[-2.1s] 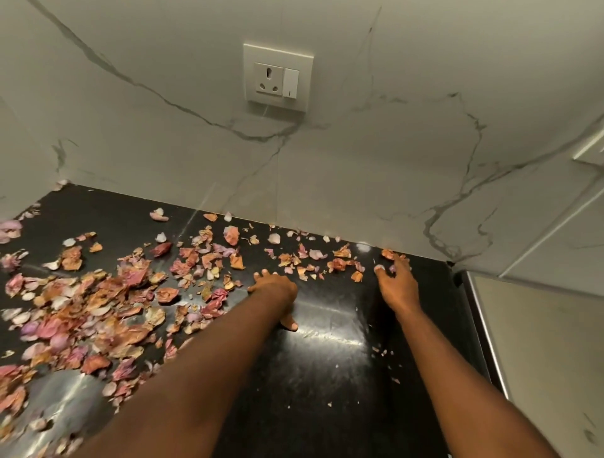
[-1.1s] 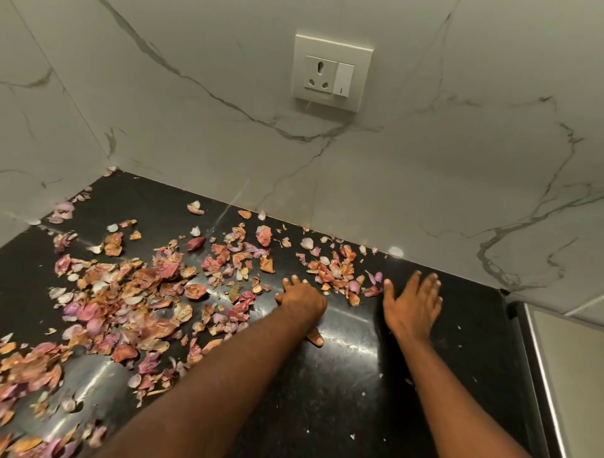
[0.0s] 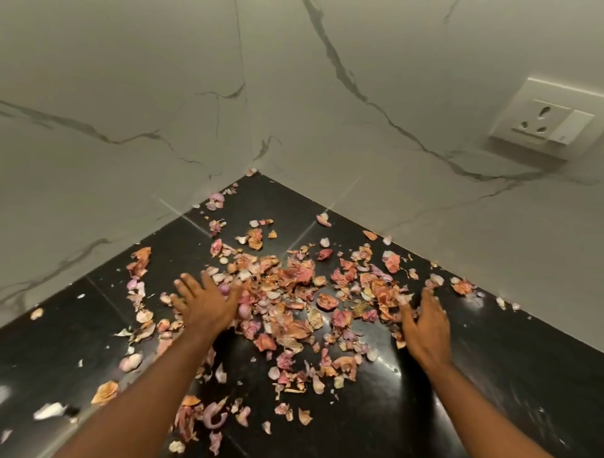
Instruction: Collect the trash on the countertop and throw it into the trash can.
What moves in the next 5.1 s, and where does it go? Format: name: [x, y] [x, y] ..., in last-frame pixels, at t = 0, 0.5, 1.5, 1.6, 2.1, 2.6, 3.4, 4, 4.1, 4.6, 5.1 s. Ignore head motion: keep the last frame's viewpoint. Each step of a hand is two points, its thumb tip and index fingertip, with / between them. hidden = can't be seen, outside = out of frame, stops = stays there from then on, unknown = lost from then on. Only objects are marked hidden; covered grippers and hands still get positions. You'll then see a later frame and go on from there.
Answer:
pile of pink and orange onion peels: [293, 302] [324, 313] [307, 336] [303, 342] [318, 314] [311, 322] [311, 320] [318, 328] [316, 321] [316, 328] [294, 306]
left hand: [238, 280]/[200, 271] [316, 288]/[319, 276] [193, 306]/[217, 299] [170, 304]/[190, 298] [132, 379]/[144, 364] [176, 368]/[178, 350] [167, 444]/[173, 425] outside/[337, 397] [333, 418]/[327, 364] [265, 360]/[287, 342] [179, 374]/[178, 369]
right hand: [404, 302]/[426, 290] [339, 310]/[337, 291] [231, 382]/[222, 370] outside/[159, 430] [273, 339]/[262, 320] [240, 356]/[224, 336] [308, 352]/[284, 337] [356, 366]/[341, 356] [358, 366]/[347, 347] [268, 452]/[255, 410] [300, 307]/[289, 302]

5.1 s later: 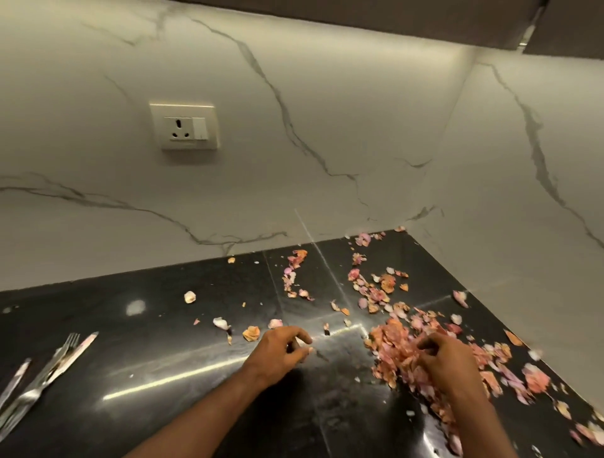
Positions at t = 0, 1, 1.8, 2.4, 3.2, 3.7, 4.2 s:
pile of pink and orange onion peels: [415, 354] [444, 368] [437, 364] [442, 358] [441, 356] [440, 358] [441, 363]
left hand: [308, 348]/[309, 344] [337, 326]/[339, 314] [294, 325]/[305, 320] [320, 344]/[312, 319] [342, 348]/[336, 335] [324, 344]/[323, 333] [354, 363]/[361, 362]
right hand: [419, 358]/[412, 347] [378, 359]/[369, 332] [339, 360]/[356, 335] [410, 367]/[401, 355] [420, 383]/[412, 362] [413, 389]/[402, 369] [411, 388]/[401, 368]

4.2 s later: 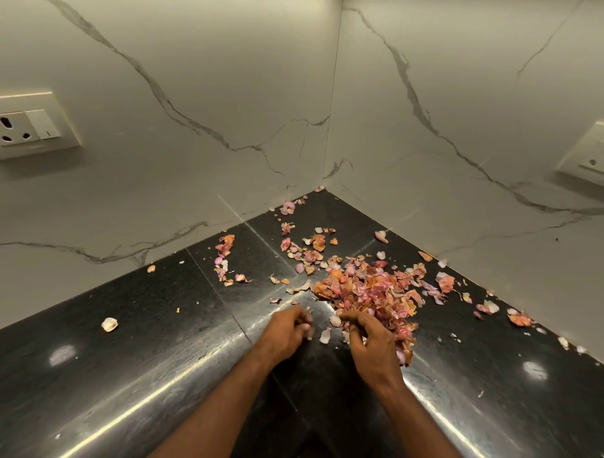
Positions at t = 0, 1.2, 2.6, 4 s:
left hand: [303, 325]/[308, 322] [280, 344]/[287, 337] [278, 321]/[290, 315] [287, 345]/[282, 325]
right hand: [354, 328]/[341, 314] [354, 315]/[348, 306] [295, 372]/[284, 351] [380, 361]/[365, 349]

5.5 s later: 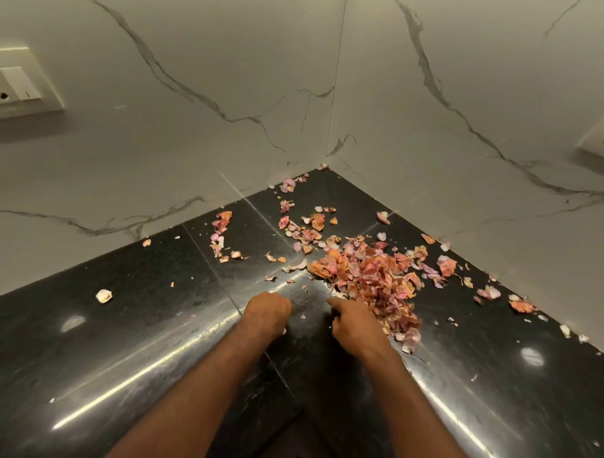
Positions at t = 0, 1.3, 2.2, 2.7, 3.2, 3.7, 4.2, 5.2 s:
left hand: [281, 325]/[278, 311] [307, 262]/[281, 245] [244, 243]/[214, 221] [277, 259]/[284, 247] [261, 259]/[254, 241] [287, 252]/[291, 237] [311, 265]/[322, 258] [268, 278]/[274, 276]
right hand: [339, 318]/[327, 303] [328, 327]/[329, 306] [326, 320]/[322, 294] [331, 305]/[322, 292] [326, 303]/[320, 290] [330, 306]/[326, 294] [327, 299]/[321, 288] [314, 314]/[318, 305]

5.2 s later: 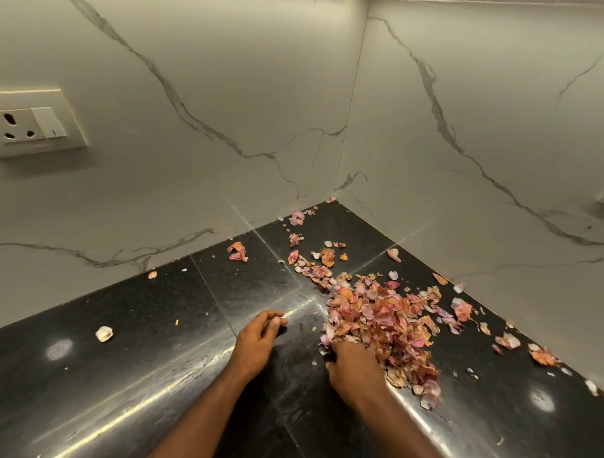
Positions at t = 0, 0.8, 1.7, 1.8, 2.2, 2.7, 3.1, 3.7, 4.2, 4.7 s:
pile of pink and orange onion peels: [382, 323] [392, 317] [393, 324] [398, 321] [391, 322] [391, 312] stops
left hand: [279, 320]/[284, 317] [268, 316]/[281, 318] [234, 322]/[246, 320] [232, 320]/[246, 319] [233, 318]/[247, 320] [131, 329]/[89, 324] [211, 300]/[183, 286] [186, 276]/[148, 273] [256, 266]/[238, 252] [256, 252]/[231, 244]
right hand: [327, 362]/[330, 352] [383, 314]/[371, 302] [313, 333]/[333, 312] [339, 324]/[352, 318] [312, 321]/[305, 314] [215, 339]/[218, 317] [249, 332]/[250, 316] [306, 338]/[326, 316] [305, 335]/[321, 314] [308, 333]/[323, 297]

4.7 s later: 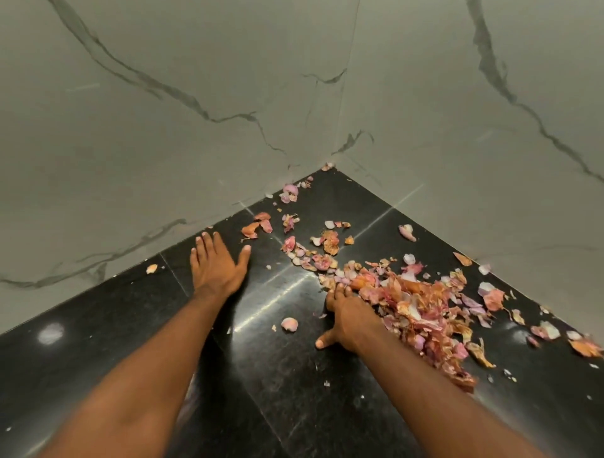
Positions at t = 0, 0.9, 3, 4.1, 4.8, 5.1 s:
pile of pink and orange onion peels: [420, 310] [409, 318] [402, 307] [398, 307] [399, 316] [407, 324]
left hand: [243, 245]/[211, 235] [304, 202]/[297, 193] [371, 214]/[376, 239] [366, 301]/[374, 292] [373, 333]/[346, 300] [361, 320]/[366, 302]
right hand: [316, 345]/[330, 295] [319, 340]/[329, 286] [326, 327]/[333, 283] [404, 305]/[397, 297] [431, 327]/[420, 302] [452, 328]/[453, 323]

